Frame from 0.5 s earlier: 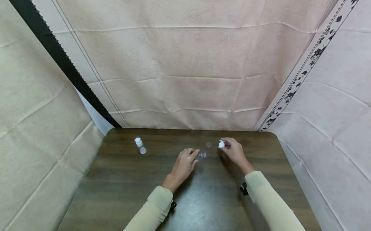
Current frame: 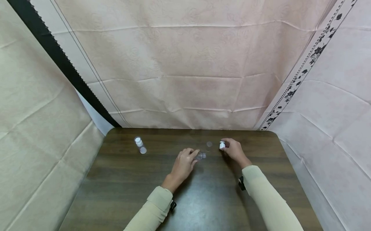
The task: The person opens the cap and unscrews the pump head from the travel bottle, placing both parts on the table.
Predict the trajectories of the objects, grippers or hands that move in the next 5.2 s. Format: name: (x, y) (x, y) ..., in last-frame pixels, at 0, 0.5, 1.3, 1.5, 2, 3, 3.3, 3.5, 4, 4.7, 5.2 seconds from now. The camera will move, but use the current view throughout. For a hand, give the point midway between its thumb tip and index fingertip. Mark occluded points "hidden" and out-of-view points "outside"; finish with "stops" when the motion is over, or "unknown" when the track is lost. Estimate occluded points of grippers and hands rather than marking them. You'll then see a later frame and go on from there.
clear travel bottle: (199, 157) (199, 157) (198, 157) (198, 157) (198, 156) (196, 148) (195, 145) (194, 143) stops
left hand: (198, 156) (197, 156) (197, 156) (196, 156) (197, 155) (195, 148) (194, 145) (193, 142) (193, 139) (193, 140) (192, 142)
right hand: (221, 144) (220, 146) (221, 145) (221, 145) (223, 145) (223, 146) (222, 148) (221, 150) (218, 156) (213, 165) (213, 167)

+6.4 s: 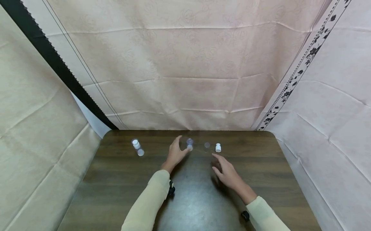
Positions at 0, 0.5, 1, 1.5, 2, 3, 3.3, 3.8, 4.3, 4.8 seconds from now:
left hand: (184, 141) (179, 141) (172, 144) (159, 151) (145, 154) (135, 148) (138, 147) stops
right hand: (211, 160) (207, 154) (200, 151) (191, 152) unknown

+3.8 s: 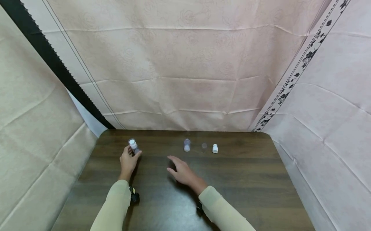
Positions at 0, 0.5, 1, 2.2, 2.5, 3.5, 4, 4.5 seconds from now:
clear travel bottle: (136, 151) (135, 151) (134, 151) (143, 151) (147, 150) (167, 149) (176, 150) (183, 151)
white pump head: (133, 144) (133, 144) (133, 145) (145, 144) (150, 142) (177, 145) (186, 149) (194, 151)
clear plastic cap: (132, 142) (132, 142) (133, 143) (145, 142) (151, 140) (179, 144) (189, 148) (197, 151)
left hand: (134, 148) (135, 148) (136, 148) (145, 149) (149, 147) (170, 149) (178, 150) (184, 152)

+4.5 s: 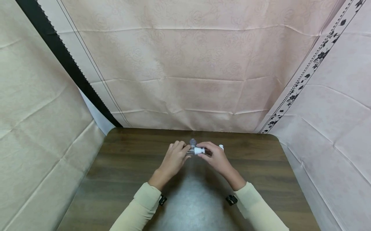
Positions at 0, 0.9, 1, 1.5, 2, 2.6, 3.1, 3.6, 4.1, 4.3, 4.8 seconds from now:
clear travel bottle: (189, 151) (199, 154) (199, 154) (202, 155) (202, 156) (202, 158) (202, 159) (193, 156) (192, 154) (190, 152) (186, 150)
white pump head: (199, 151) (209, 154) (210, 154) (211, 156) (212, 157) (212, 158) (212, 160) (203, 155) (202, 153) (201, 150) (196, 148)
clear plastic cap: (202, 151) (213, 154) (213, 154) (215, 156) (215, 157) (216, 159) (216, 160) (218, 156) (218, 155) (217, 155) (214, 155)
left hand: (190, 151) (199, 154) (200, 154) (201, 154) (202, 157) (203, 158) (202, 159) (195, 156) (194, 154) (192, 152) (187, 150)
right hand: (196, 150) (206, 154) (207, 154) (208, 155) (209, 157) (209, 158) (211, 159) (215, 156) (214, 156) (214, 156) (210, 156)

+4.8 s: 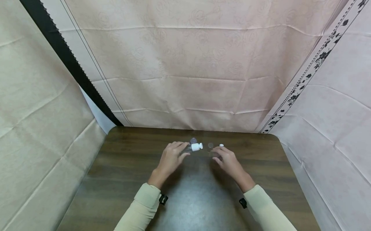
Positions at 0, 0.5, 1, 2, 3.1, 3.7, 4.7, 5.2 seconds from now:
clear travel bottle: (187, 150) (184, 149) (182, 148) (181, 149) (186, 152) (191, 153) (201, 158) (203, 157)
white pump head: (197, 147) (193, 145) (191, 145) (190, 146) (196, 149) (201, 152) (211, 157) (213, 157)
left hand: (188, 149) (185, 148) (183, 147) (182, 148) (187, 152) (192, 154) (202, 157) (203, 156)
right hand: (211, 155) (209, 157) (207, 159) (206, 160) (212, 157) (219, 155) (207, 153) (207, 156)

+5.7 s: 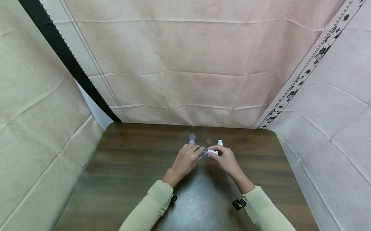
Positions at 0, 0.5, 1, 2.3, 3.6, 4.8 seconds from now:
right hand: (206, 151) (206, 152) (206, 152) (208, 148) (209, 150) (213, 145)

